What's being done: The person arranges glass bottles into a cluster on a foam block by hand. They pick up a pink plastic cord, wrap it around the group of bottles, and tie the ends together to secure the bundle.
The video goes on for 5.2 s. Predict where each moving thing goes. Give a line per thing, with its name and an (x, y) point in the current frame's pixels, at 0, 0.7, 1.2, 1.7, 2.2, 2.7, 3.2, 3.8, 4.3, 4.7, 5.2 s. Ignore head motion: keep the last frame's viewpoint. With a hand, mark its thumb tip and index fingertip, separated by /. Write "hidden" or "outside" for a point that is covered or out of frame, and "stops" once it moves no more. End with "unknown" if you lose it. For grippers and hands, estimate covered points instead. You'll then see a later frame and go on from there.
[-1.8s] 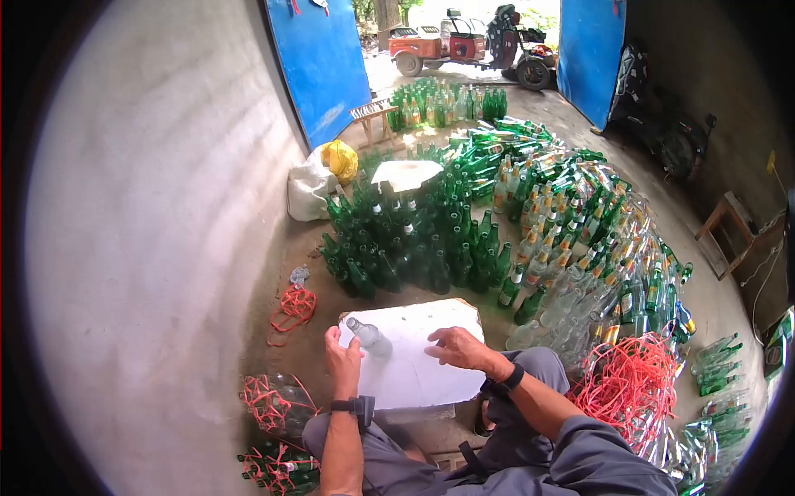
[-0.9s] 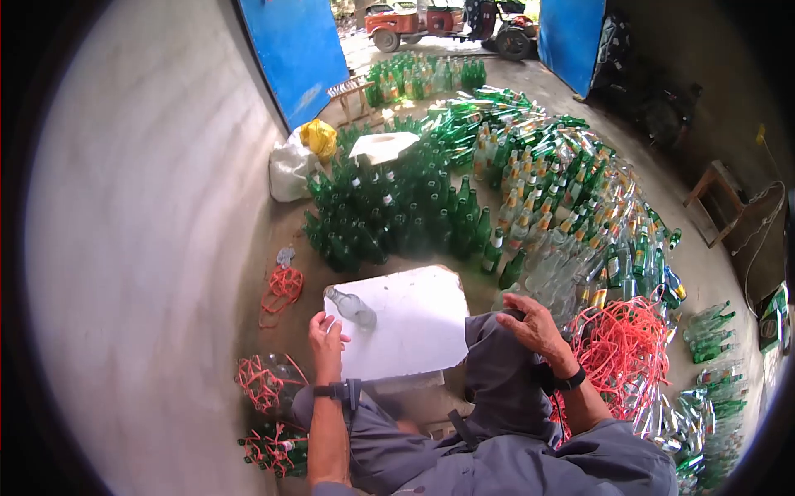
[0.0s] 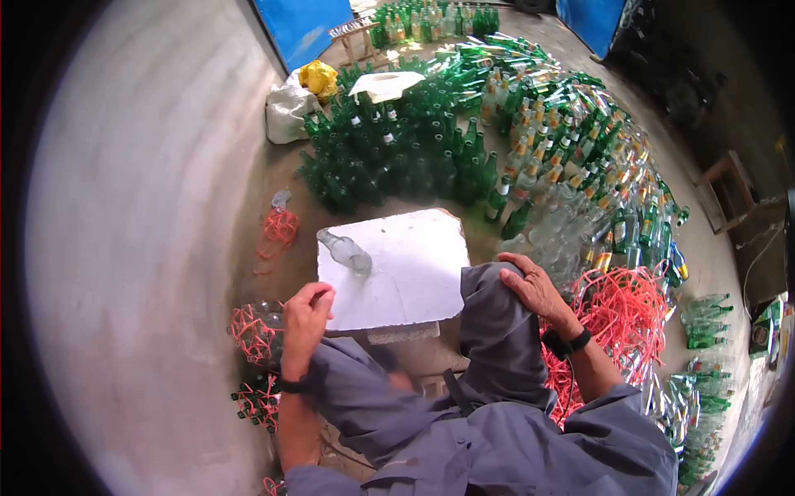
clear glass bottle: (347, 253) (347, 253) (347, 253) (347, 253) (347, 253) (347, 253) (346, 252) (349, 253) (353, 250) (355, 240) (353, 236)
clear glass bottle: hidden (513, 247) (505, 249) (502, 251) (501, 252) (502, 233) (437, 222) (377, 242) (375, 236) stops
left hand: (331, 294)/(329, 291) (337, 309)/(337, 307) (345, 305)/(344, 304) (351, 316)/(350, 316) (357, 304)/(354, 303) (369, 271)/(368, 271) (327, 238)/(314, 227) (335, 239)/(331, 231) (341, 228)/(337, 223) (344, 218)/(342, 215) (341, 216)/(340, 215)
right hand: (504, 273)/(503, 257) (520, 253)/(531, 242) (512, 241)/(522, 239) (505, 245)/(515, 249) (504, 241)/(515, 248) (510, 222)/(523, 226) (443, 201)/(465, 210) (372, 226)/(386, 224) (366, 218)/(380, 218) (362, 213)/(376, 209) (359, 210)/(374, 210)

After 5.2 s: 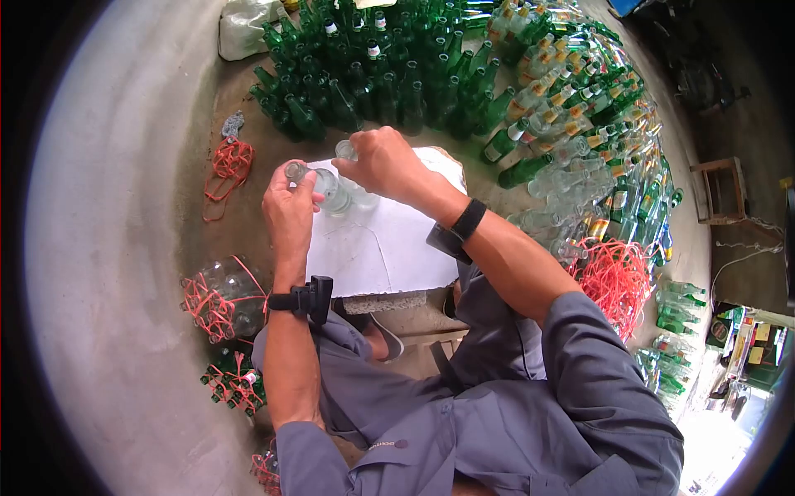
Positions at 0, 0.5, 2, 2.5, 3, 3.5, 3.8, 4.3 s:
clear glass bottle: hidden hidden hidden hidden hidden hidden (556, 250) (530, 224)
left hand: (311, 172)/(309, 168) (309, 179)/(305, 171) (302, 186)/(280, 165) (305, 187)/(281, 169) (307, 187)/(286, 173) (308, 188)/(283, 171) (307, 189)/(282, 172) (304, 185)/(276, 168)
right hand: (339, 163)/(361, 162) (335, 174)/(358, 170) (353, 191)/(358, 214) unknown

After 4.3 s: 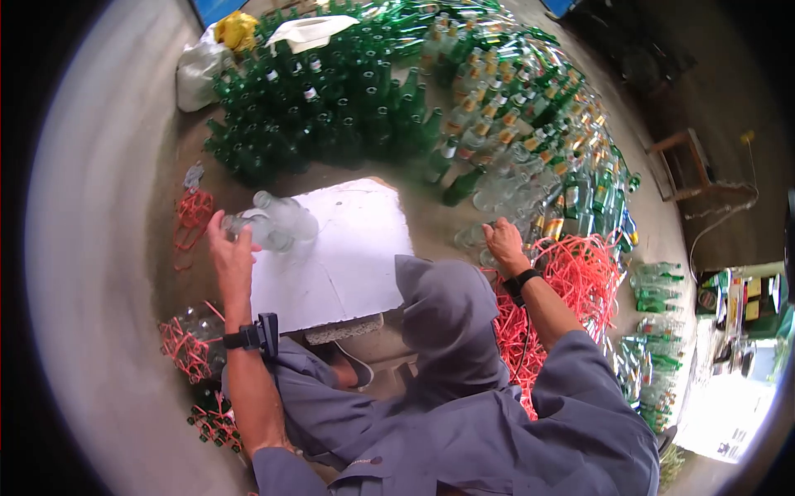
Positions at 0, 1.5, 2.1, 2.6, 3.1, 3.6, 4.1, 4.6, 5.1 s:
clear glass bottle: (472, 236) (308, 221) (307, 219) (315, 219) stops
left hand: (246, 225)/(223, 213) (237, 231)/(220, 215) (232, 231)/(216, 216) (234, 227)/(223, 214) (236, 224)/(230, 213) (235, 225)/(230, 214) (239, 226)/(228, 212) (234, 223)/(218, 209) (222, 235)/(210, 223)
right hand: (485, 226)/(497, 229) (302, 203)/(323, 201) (298, 209)/(318, 194) (271, 215)/(272, 189) (270, 213)/(280, 205) (270, 220)/(282, 212) (273, 225)/(273, 202) (333, 179)/(338, 148) (527, 233)/(542, 231)

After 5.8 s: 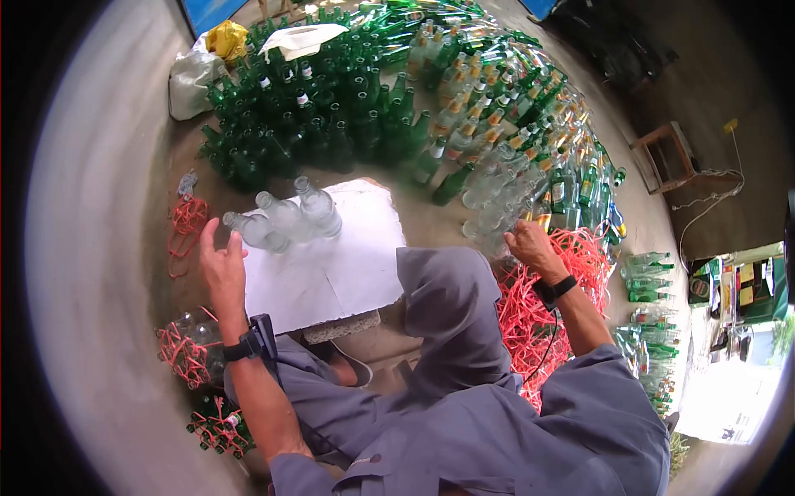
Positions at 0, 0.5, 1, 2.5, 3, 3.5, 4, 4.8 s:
clear glass bottle: (496, 242) (387, 199) (315, 258) (267, 272) (266, 267) (263, 264) (263, 265) (259, 277)
clear glass bottle: hidden hidden hidden hidden (479, 224) (479, 224) (480, 225) (383, 234)
left hand: (235, 234)/(216, 219) (227, 237)/(210, 222) (216, 239)/(213, 234) (242, 259)/(244, 255) (240, 264)/(235, 254) (231, 257)/(227, 250) (239, 258)/(234, 250) (244, 263)/(234, 252)
right hand: (507, 236)/(519, 238) (413, 183)/(435, 178) (314, 248)/(334, 236) (287, 260)/(304, 240) (498, 201)/(508, 194) (498, 212)/(508, 208) (494, 213)/(507, 214) (404, 218)/(426, 204)

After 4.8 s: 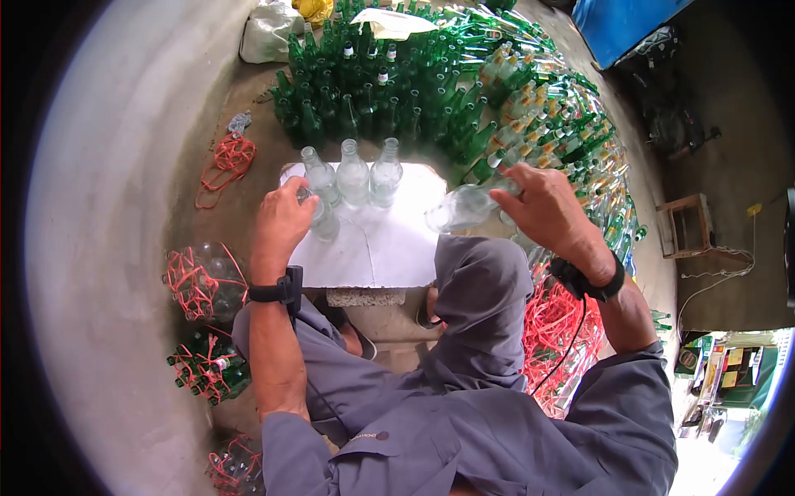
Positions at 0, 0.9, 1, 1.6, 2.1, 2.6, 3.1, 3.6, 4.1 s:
clear glass bottle: (463, 207) (350, 218) (347, 217) (345, 207) stops
clear glass bottle: hidden hidden hidden hidden (539, 236) (533, 239) (528, 240) (514, 220) (435, 210)
right hand: (497, 194)/(514, 189) (351, 198)/(361, 196) (339, 199)/(357, 194) (358, 208)/(378, 196) (544, 200)/(550, 199) (551, 233)/(559, 228) (543, 239)/(548, 240) (535, 216)/(548, 218) (457, 198)/(478, 194)

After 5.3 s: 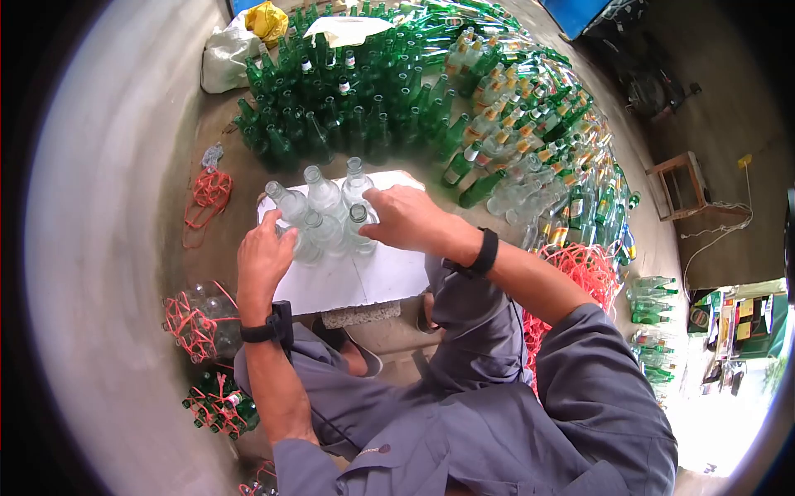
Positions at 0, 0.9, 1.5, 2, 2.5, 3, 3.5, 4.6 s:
clear glass bottle: (303, 243) (309, 239) (309, 236) (306, 237) (302, 246) (293, 254) (286, 248) (286, 248)
clear glass bottle: hidden (533, 207) (513, 195) (511, 219) (508, 205) (436, 245) (324, 288) hidden
left hand: (292, 232)/(278, 216) (291, 230)/(281, 216) (290, 229)/(278, 217) (291, 230)/(278, 212) (291, 234)/(271, 209) (279, 244)/(258, 220) (274, 252)/(258, 232) (298, 246)/(279, 225)
right hand: (365, 227)/(383, 214) (549, 217)/(560, 206) (527, 193)/(533, 189) (521, 211)/(531, 211) (527, 197)/(543, 193) (462, 233)/(484, 221) (326, 290)/(340, 275) (294, 286)/(306, 281)

